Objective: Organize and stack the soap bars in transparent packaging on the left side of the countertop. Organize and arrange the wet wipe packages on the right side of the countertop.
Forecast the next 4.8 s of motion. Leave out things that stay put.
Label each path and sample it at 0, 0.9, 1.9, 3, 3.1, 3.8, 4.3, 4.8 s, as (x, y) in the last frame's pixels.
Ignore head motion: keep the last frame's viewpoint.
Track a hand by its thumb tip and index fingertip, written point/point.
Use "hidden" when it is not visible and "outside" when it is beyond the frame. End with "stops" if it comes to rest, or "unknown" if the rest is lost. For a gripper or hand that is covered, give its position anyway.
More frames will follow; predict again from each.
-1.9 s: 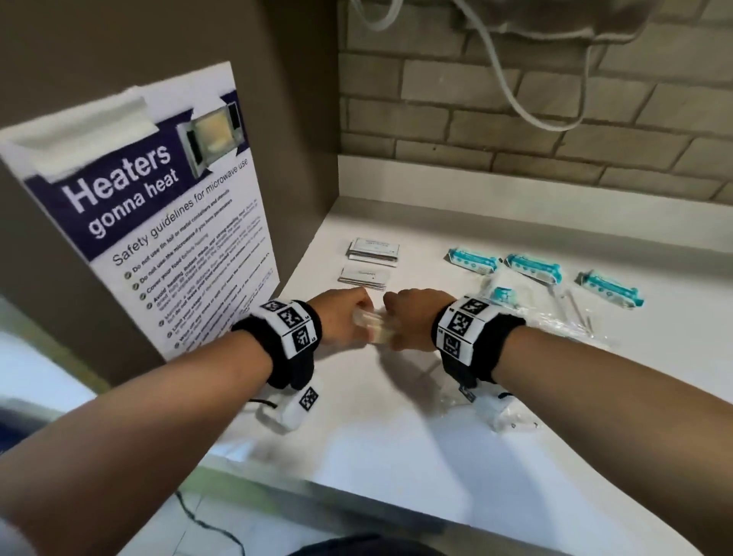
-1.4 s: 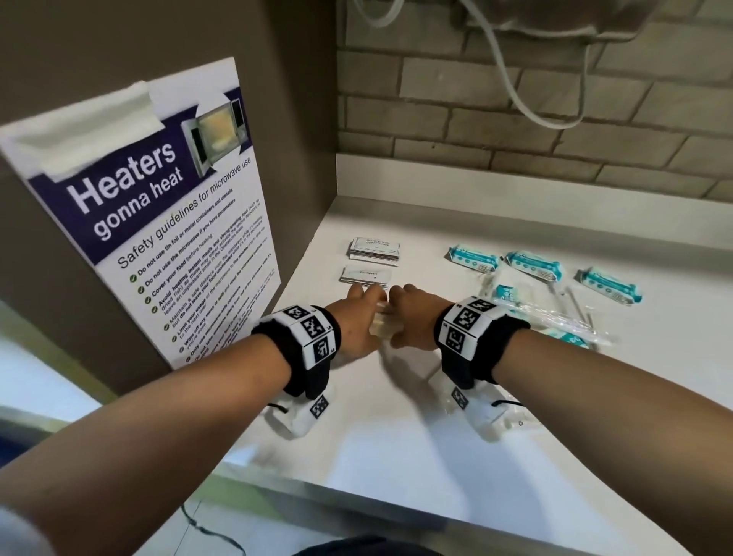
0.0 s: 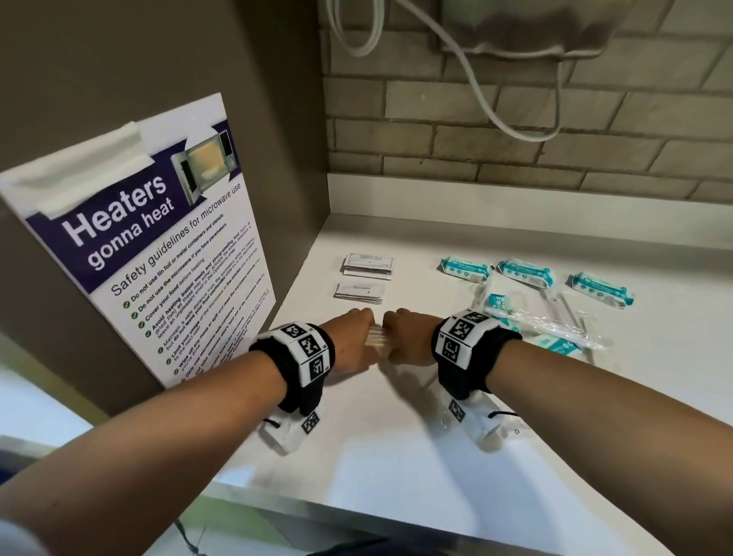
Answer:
soap bars in clear packaging: (377, 337) (375, 325) (355, 323) hidden hidden hidden hidden hidden
teal wet wipe pack: (464, 269) (464, 269) (464, 269) (464, 269) (464, 269) (472, 268) (492, 270) (513, 279)
teal wet wipe pack: (526, 273) (526, 273) (526, 273) hidden hidden (515, 269) (543, 274) (537, 348)
teal wet wipe pack: (497, 304) (497, 304) (497, 304) (497, 304) (497, 304) (497, 304) (497, 304) (514, 322)
teal wet wipe pack: (557, 345) (557, 345) (557, 345) (557, 345) (557, 345) (557, 345) (557, 345) (545, 367)
left hand: (377, 354)/(369, 333) (367, 333)/(358, 303) (350, 321)/(336, 325) (423, 268)/(410, 244) (451, 265)/(436, 239) (467, 275)/(462, 256) (499, 290)/(482, 282) (540, 304)/(496, 298)
right hand: (388, 356)/(389, 333) (387, 338)/(389, 315) (364, 327)/(371, 330) (465, 268)/(491, 284) (493, 262)/(530, 279) (525, 285)/(533, 262) (550, 297)/(545, 268) (560, 373)/(537, 349)

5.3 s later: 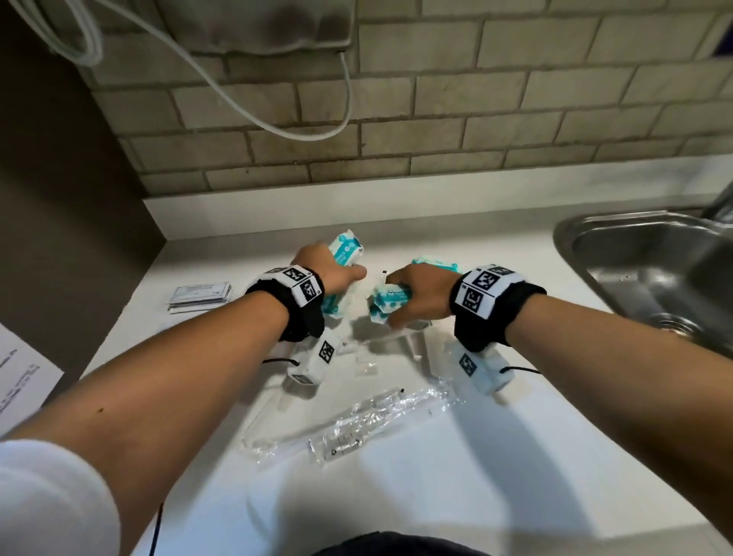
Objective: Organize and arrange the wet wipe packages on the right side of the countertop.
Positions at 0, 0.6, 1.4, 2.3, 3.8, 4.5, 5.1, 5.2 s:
teal wet wipe pack: (345, 249) (442, 225) (453, 228) (434, 225) (442, 233) (423, 242) (453, 262) (447, 262)
teal wet wipe pack: (389, 298) (477, 296) (480, 303) (492, 298) stops
teal wet wipe pack: (333, 300) (419, 276) (441, 278) (426, 264) (458, 266) (466, 246) (468, 273) (468, 267)
teal wet wipe pack: (381, 312) (465, 310) (482, 329) (497, 326) stops
left hand: (366, 272)/(338, 273) (461, 266)/(432, 227) (472, 260)/(443, 229) (450, 249)/(424, 227) (438, 229)/(432, 239) (415, 238)/(408, 229) (443, 260)/(443, 257) (449, 263)/(443, 257)
right hand: (386, 325)/(393, 312) (475, 321)/(476, 297) (496, 346)/(487, 316) (486, 272)/(460, 267) (463, 275)/(462, 264) (456, 233)/(472, 226) (477, 275)/(482, 260) (468, 284)/(465, 259)

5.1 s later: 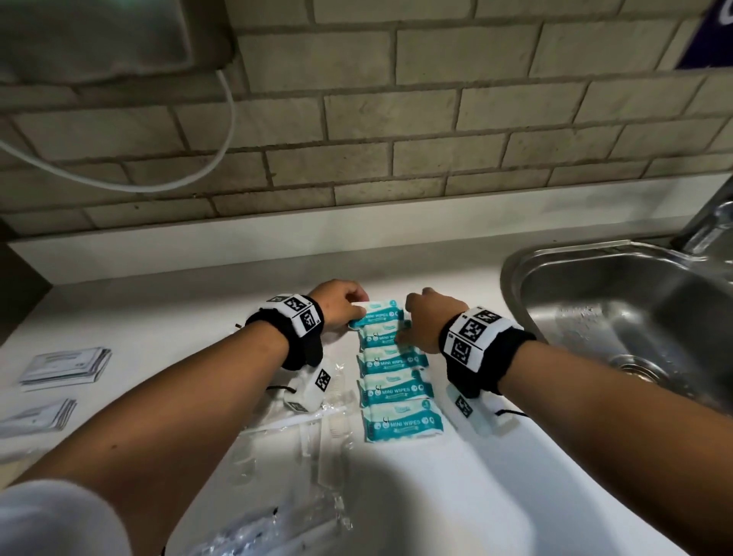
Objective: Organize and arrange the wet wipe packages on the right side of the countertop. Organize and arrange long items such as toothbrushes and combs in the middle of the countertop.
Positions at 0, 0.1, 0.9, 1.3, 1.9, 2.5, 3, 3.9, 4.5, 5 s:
teal wet wipe pack: (377, 314) (370, 314) (388, 317) (382, 318) (382, 317) (386, 320) (386, 320) (394, 315) (395, 314) (384, 314)
teal wet wipe pack: (395, 389) (395, 389) (381, 398) (397, 390) (397, 390) (397, 390) (397, 390) (391, 400) (391, 400) hidden
teal wet wipe pack: (392, 361) (392, 361) (374, 374) (394, 362) (394, 362) (387, 362) (395, 366) hidden hidden hidden
teal wet wipe pack: (384, 336) (377, 335) (395, 341) (395, 341) (395, 341) (395, 341) (395, 341) (401, 338) (400, 335) (392, 338)
teal wet wipe pack: (402, 422) (402, 422) (387, 429) (406, 424) (406, 424) (406, 424) (406, 424) (396, 429) (399, 428) (392, 433)
left hand: (365, 312)/(367, 307) (371, 316)/(369, 305) (389, 330)/(381, 300) (362, 303)/(357, 295) (373, 338)/(363, 317) (371, 369)/(360, 357) (380, 382)/(375, 363) (389, 357)/(382, 320) (388, 358)/(383, 323) (307, 370)/(305, 357)
right hand: (394, 339)/(407, 314) (376, 357)/(382, 317) (406, 457)/(368, 358) (384, 324)/(380, 307) (404, 323)/(403, 311) (402, 366)/(404, 336) (416, 380)/(416, 360) (411, 449)/(383, 387) (406, 444)/(381, 383) (332, 415)/(327, 381)

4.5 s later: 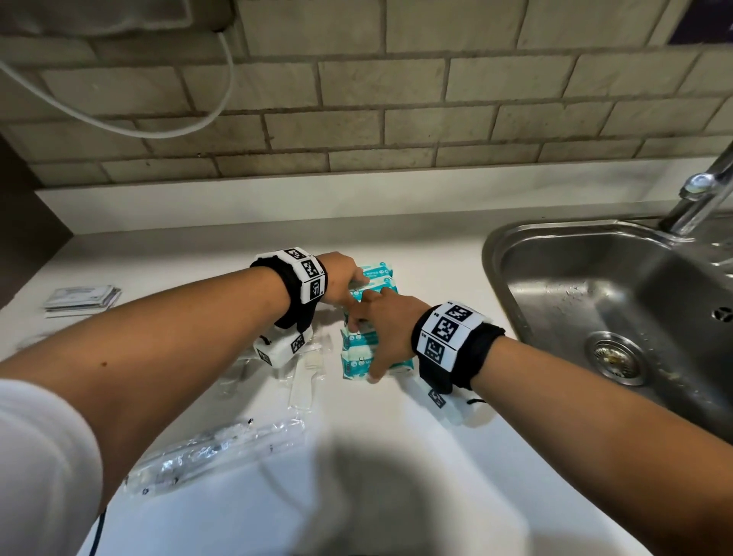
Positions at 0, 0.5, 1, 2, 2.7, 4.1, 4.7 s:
teal wet wipe pack: (359, 340) hidden hidden hidden (322, 332) stops
teal wet wipe pack: (364, 365) (349, 348) stops
bunch of wrapped toothbrushes: (212, 455) (212, 455) (229, 445) (217, 412) (208, 382) (166, 331) (140, 320)
long white item in clear wrapper: hidden hidden (269, 307) (269, 307) (269, 307) (265, 351) (235, 314)
left hand: (363, 309)/(364, 279) (281, 302)/(281, 293) (202, 473)/(203, 431) (191, 396)/(196, 374) (182, 328)/(176, 317) (176, 321)/(181, 322) (148, 304)/(156, 295)
right hand: (368, 377)/(353, 327) (302, 344)/(302, 318) (256, 363)/(260, 352) (243, 359)/(234, 346) (242, 387)/(242, 372) (222, 336)/(237, 310) (238, 303)/(248, 281)

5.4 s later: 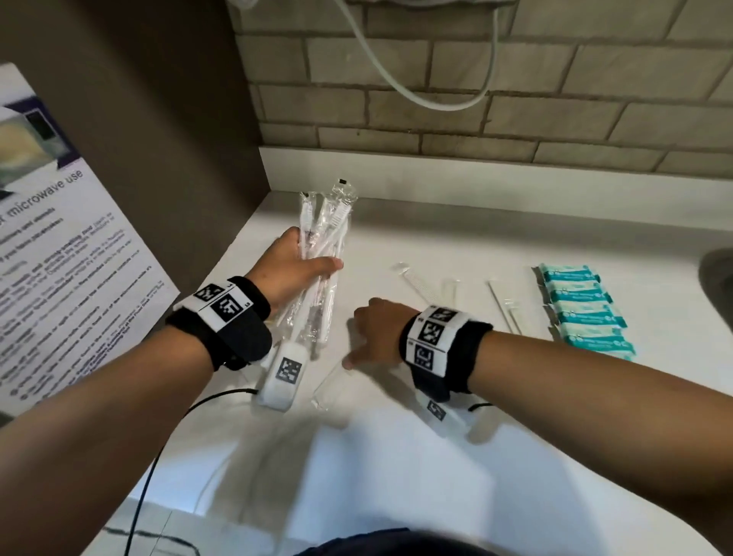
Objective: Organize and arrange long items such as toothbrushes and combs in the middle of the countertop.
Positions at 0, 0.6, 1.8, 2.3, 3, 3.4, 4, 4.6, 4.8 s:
bunch of wrapped toothbrushes: (320, 266) (364, 277) (389, 303) (380, 303) (395, 309) (385, 309) (385, 301) (380, 305) (379, 304)
white comb in clear wrapper: (336, 384) (448, 334) hidden hidden hidden hidden (476, 286) stops
left hand: (349, 261)/(331, 243) (383, 270)/(365, 259) (369, 274)/(359, 272) (362, 303)/(355, 290) (381, 320)/(385, 292) (378, 313)/(376, 294) (373, 302)/(369, 289) (371, 315)/(388, 293) (370, 327)/(386, 294)
right hand: (345, 362)/(364, 337) (440, 320)/(436, 296) (397, 304)/(397, 276) (377, 315)/(391, 283) (404, 325)/(404, 287) (394, 314)/(384, 283) (382, 336)/(395, 301) (385, 344)/(388, 277) (386, 344)/(388, 295)

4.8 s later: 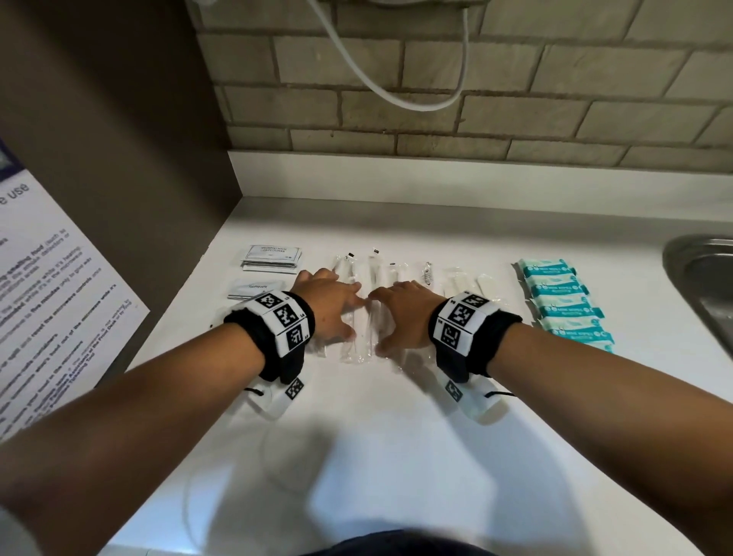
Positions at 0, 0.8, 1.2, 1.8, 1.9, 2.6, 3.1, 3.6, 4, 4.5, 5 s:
bunch of wrapped toothbrushes: (364, 310) (343, 308) (337, 307) (335, 307) (334, 306) (374, 301) (383, 307) (381, 309) (392, 310) stops
white comb in clear wrapper: (460, 284) (460, 284) (460, 284) (460, 284) (460, 284) (460, 284) (460, 284) (460, 284) (459, 299) (461, 303) (459, 314)
left hand: (357, 334)/(371, 298) (331, 328)/(334, 297) (329, 323)/(326, 286) (329, 322)/(327, 283) (329, 323)/(328, 282) (394, 338)/(388, 289) (386, 344)/(383, 296) (383, 343)/(372, 295) (409, 341)/(411, 298) (403, 346)/(409, 306) (418, 338)/(421, 299)
right hand: (375, 351)/(373, 300) (350, 352)/(361, 312) (341, 346)/(354, 306) (339, 349)/(355, 315) (340, 349)/(354, 315) (391, 355)/(397, 308) (401, 352)/(404, 304) (394, 354)/(400, 312) (427, 332)/(431, 300) (425, 349)/(426, 322) (435, 325)/(437, 309)

